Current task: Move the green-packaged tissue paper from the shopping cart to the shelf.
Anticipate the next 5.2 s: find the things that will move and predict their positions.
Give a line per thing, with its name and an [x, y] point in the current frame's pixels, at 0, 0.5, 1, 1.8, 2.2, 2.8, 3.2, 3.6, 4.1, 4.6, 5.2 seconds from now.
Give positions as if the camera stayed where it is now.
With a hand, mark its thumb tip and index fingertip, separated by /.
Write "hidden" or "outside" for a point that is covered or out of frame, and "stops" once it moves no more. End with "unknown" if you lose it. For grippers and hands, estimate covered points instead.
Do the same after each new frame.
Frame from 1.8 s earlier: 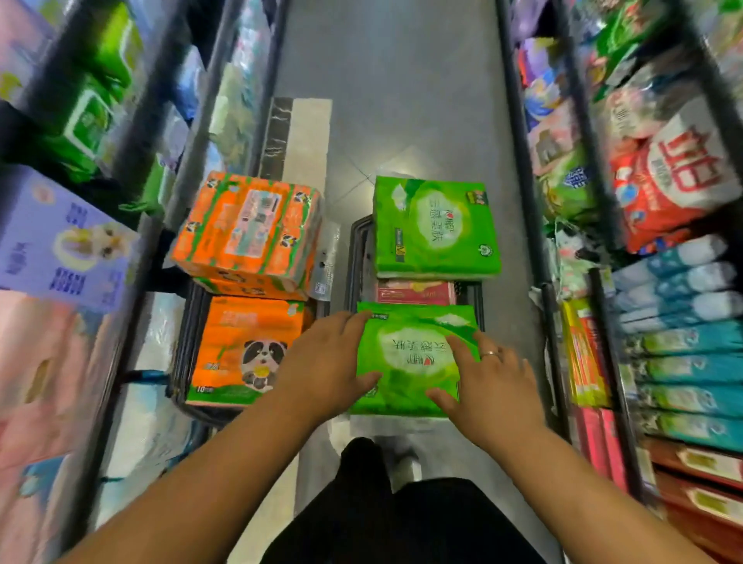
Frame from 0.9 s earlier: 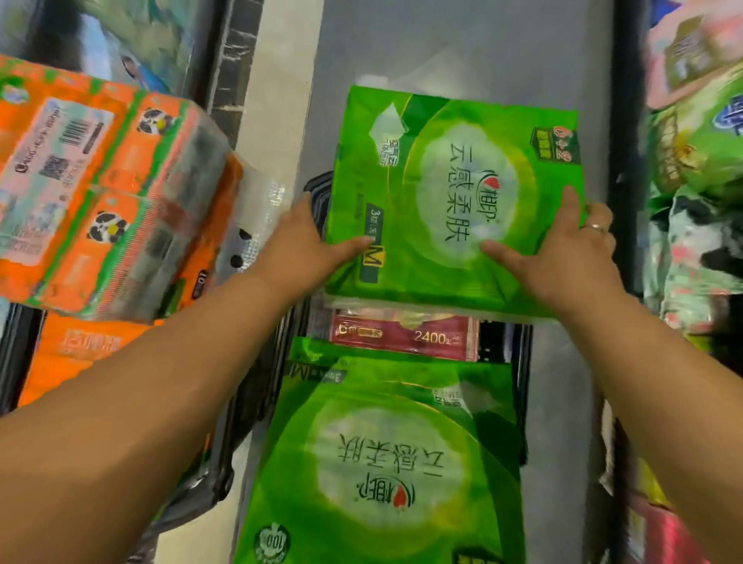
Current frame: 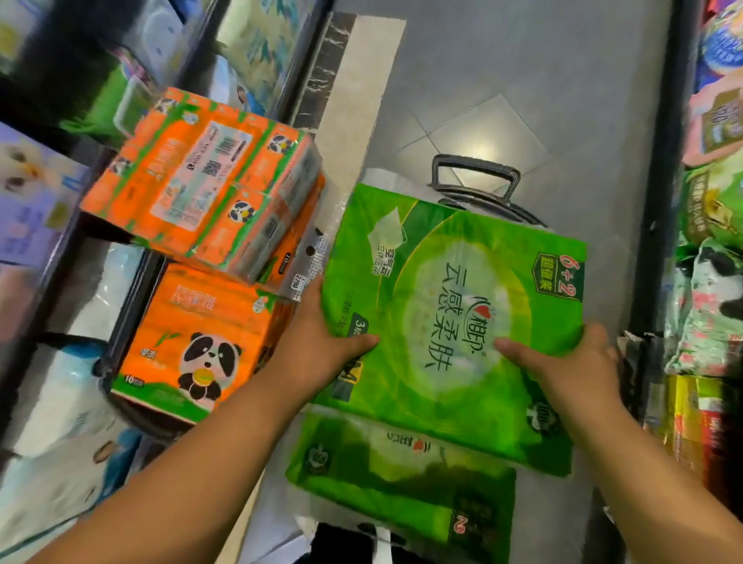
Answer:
green tissue multipack: [453, 323] outside hidden hidden hidden hidden hidden hidden hidden hidden hidden
left hand: [376, 340]/[333, 273] outside unknown
right hand: [495, 340]/[558, 321] outside unknown

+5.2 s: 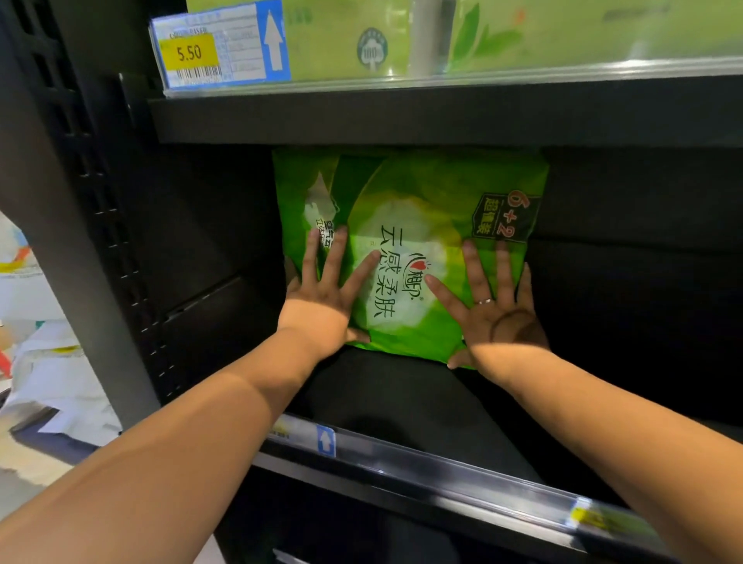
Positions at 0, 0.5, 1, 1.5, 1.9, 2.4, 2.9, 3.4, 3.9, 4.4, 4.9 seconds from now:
green tissue multipack: [406, 256] [470, 303] stops
left hand: [372, 336]/[372, 243] [445, 407]/[442, 307] outside unknown
right hand: [448, 364]/[433, 267] [512, 404]/[529, 341] outside unknown

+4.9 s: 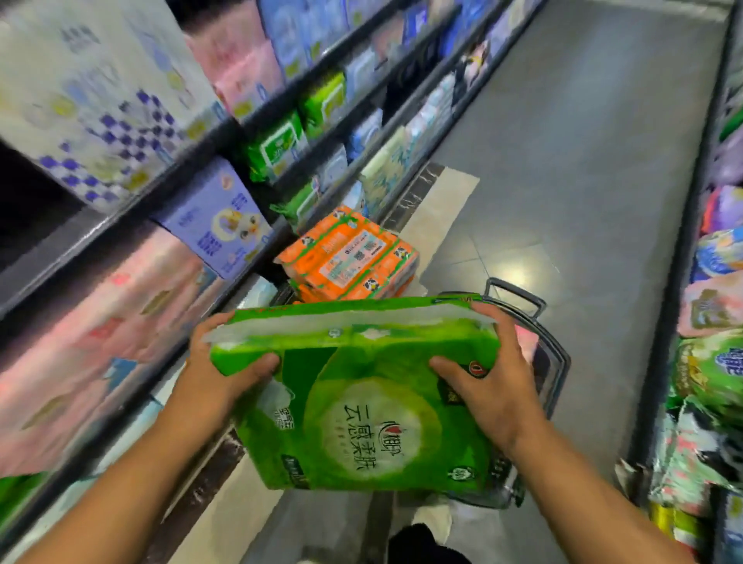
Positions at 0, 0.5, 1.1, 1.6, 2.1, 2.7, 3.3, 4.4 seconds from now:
green tissue multipack: [366, 395] outside hidden hidden hidden hidden hidden hidden
left hand: [265, 363]/[228, 319] outside unknown
right hand: [411, 361]/[453, 299] outside unknown

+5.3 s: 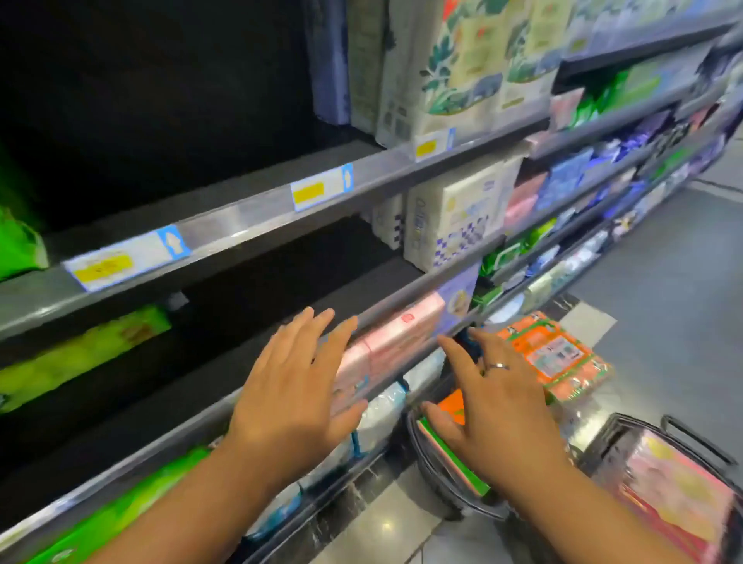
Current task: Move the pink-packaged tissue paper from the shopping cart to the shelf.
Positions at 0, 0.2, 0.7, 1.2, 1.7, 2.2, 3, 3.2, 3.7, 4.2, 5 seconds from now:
pink tissue multipack: [676, 494] [676, 494] [676, 494] [676, 494] [684, 493] [651, 499] [664, 516] [675, 515] [631, 514] [536, 493] [440, 233]
left hand: [365, 402]/[345, 323] [532, 477]/[504, 390] outside/[726, 487] [729, 502]/[724, 443] [680, 499]/[642, 460] [675, 512]/[619, 485] [669, 509]/[614, 467] [680, 507]/[621, 459] [634, 516]/[565, 470] [548, 529]/[450, 483] [420, 238]/[278, 120]
right hand: [428, 402]/[447, 344] [578, 493]/[598, 431] outside outside [712, 507]/[726, 481] [687, 494]/[691, 462] [710, 516]/[718, 493] [727, 518]/[734, 490] [694, 525]/[692, 479] [625, 513]/[628, 434] [520, 217]/[534, 123]

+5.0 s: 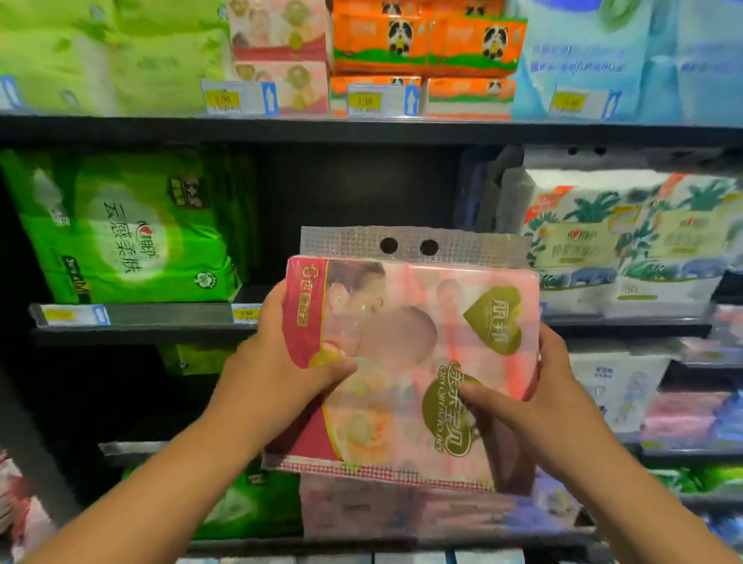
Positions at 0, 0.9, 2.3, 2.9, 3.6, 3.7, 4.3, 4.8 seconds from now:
pink tissue multipack: [409, 370] [385, 239] [400, 233] [422, 228] [415, 227] [415, 225] [410, 228] [410, 228]
left hand: [359, 361]/[298, 269] [348, 252]/[295, 209] [371, 247]/[350, 214] [380, 244]/[361, 214] [381, 245]/[363, 202] [379, 249]/[366, 208] [421, 311]/[420, 261] [517, 542]/[529, 466]
right hand: [465, 384]/[516, 315] [420, 254]/[463, 210] [412, 256]/[410, 228] [404, 269]/[410, 235] [409, 261]/[421, 241] [411, 262]/[425, 250] [458, 313]/[475, 279] outside/[602, 538]

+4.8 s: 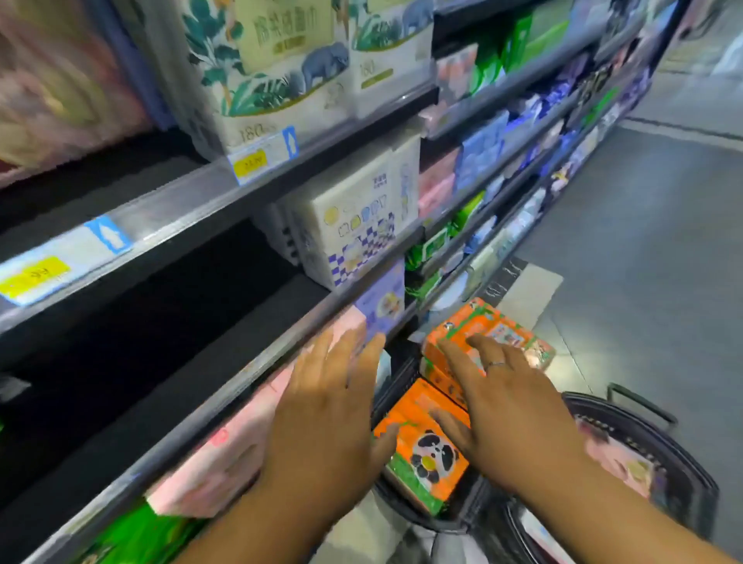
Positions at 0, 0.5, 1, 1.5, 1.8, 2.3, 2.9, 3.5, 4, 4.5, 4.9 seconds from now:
pink tissue multipack: [615, 459] [615, 459] [615, 459] [615, 459] [610, 481] [607, 486] [644, 490] [674, 452] [634, 470] [445, 518] outside
left hand: [397, 426]/[372, 339] [571, 538]/[560, 443] [682, 519]/[663, 453] [603, 479]/[600, 446] [598, 471]/[601, 439] [594, 466]/[596, 435] [601, 451]/[591, 428] [628, 449]/[584, 414] [600, 491]/[538, 446] outside outside
right hand: [439, 421]/[450, 347] [623, 552]/[649, 473] [707, 525]/[721, 471] [614, 522]/[648, 509] [592, 516]/[642, 547] [597, 509]/[650, 552] [652, 507]/[697, 536] [706, 470]/outside [699, 480]/[708, 425] [530, 495]/[523, 403] [281, 465]/[275, 356]

